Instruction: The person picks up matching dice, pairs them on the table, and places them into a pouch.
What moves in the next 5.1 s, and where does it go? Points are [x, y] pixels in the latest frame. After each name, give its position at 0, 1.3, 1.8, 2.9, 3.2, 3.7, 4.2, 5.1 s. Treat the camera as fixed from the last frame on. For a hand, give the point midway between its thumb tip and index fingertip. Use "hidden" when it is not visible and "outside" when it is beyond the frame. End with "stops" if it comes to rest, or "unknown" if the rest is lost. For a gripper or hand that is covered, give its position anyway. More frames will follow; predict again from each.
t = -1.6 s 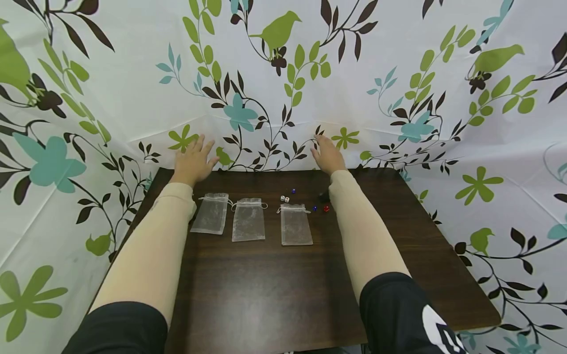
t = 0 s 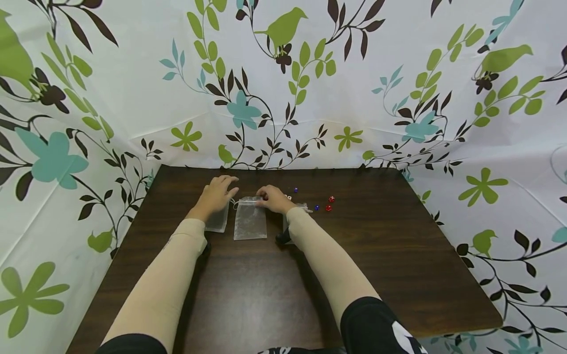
sheer white drawstring pouch: [251, 218] [253, 196] [249, 197] [248, 211] stops
left hand: [233, 184] [239, 185] [239, 198] [239, 213] stops
right hand: [251, 201] [251, 183] [251, 200] [252, 214] [253, 214] [255, 213] [257, 205] [284, 195]

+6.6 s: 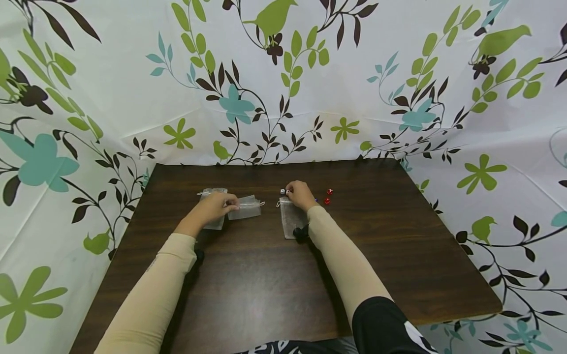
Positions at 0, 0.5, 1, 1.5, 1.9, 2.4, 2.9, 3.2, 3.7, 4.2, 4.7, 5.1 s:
small white die: [283, 191] [283, 191] [283, 191] [283, 191] [283, 191] [283, 191] [283, 191] [282, 190] [282, 190] [285, 185] [296, 185] [297, 188]

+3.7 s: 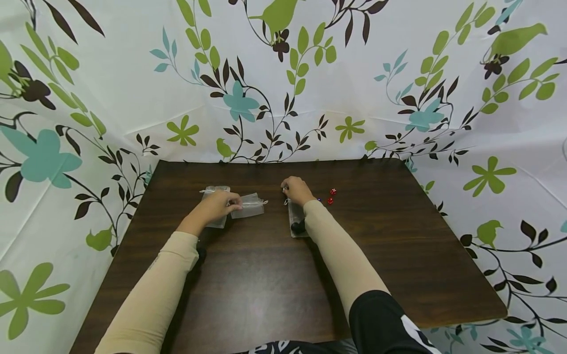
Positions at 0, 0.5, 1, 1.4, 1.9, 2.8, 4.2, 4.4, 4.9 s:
small white die: [285, 189] [289, 184] [299, 184] [301, 188] [301, 189] stops
right hand: [279, 189] [284, 184] [294, 184] [296, 186] [297, 190] [294, 192] stops

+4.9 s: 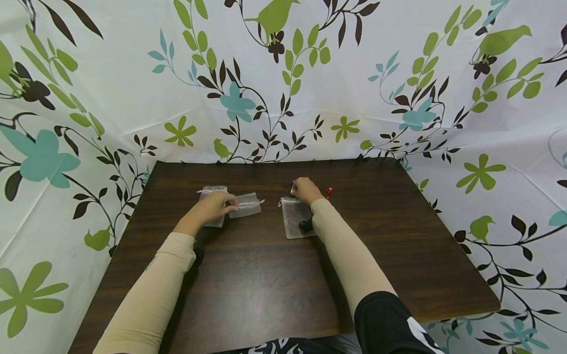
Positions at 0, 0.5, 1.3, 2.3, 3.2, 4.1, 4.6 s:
small white die: [294, 190] [293, 188] [282, 180] [249, 187] hidden [251, 209] [251, 208]
right hand: [290, 194] [288, 190] [277, 180] [242, 189] [243, 188] [269, 180] [280, 183]

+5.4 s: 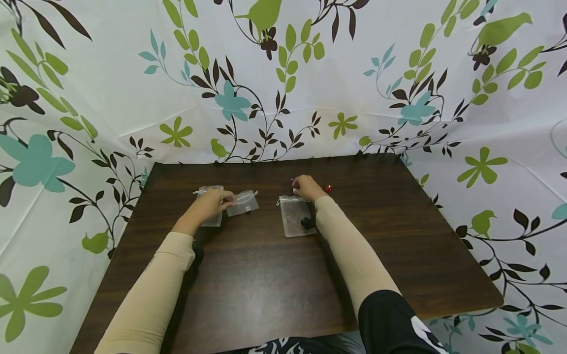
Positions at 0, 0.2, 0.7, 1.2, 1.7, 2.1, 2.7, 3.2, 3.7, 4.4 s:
small white die: [295, 190] [295, 190] [295, 190] [295, 189] [295, 186] [292, 185] [283, 183] [275, 181] [264, 181] [251, 179]
right hand: [291, 189] [291, 190] [292, 191] [292, 190] [291, 187] [287, 185] [279, 183] [270, 181] [258, 181] [244, 180]

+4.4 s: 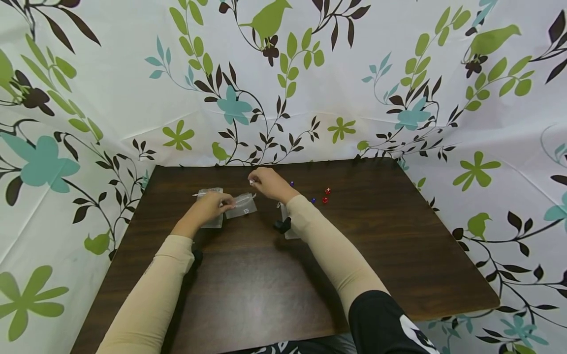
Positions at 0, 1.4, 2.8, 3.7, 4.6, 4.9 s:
small white die: [252, 181] [248, 211] [252, 215] [254, 218] stops
left hand: [229, 209] [230, 210] [226, 191] [226, 184] [220, 188] [221, 183]
right hand: [245, 182] [244, 202] [249, 188] [253, 188] [261, 183] [261, 180]

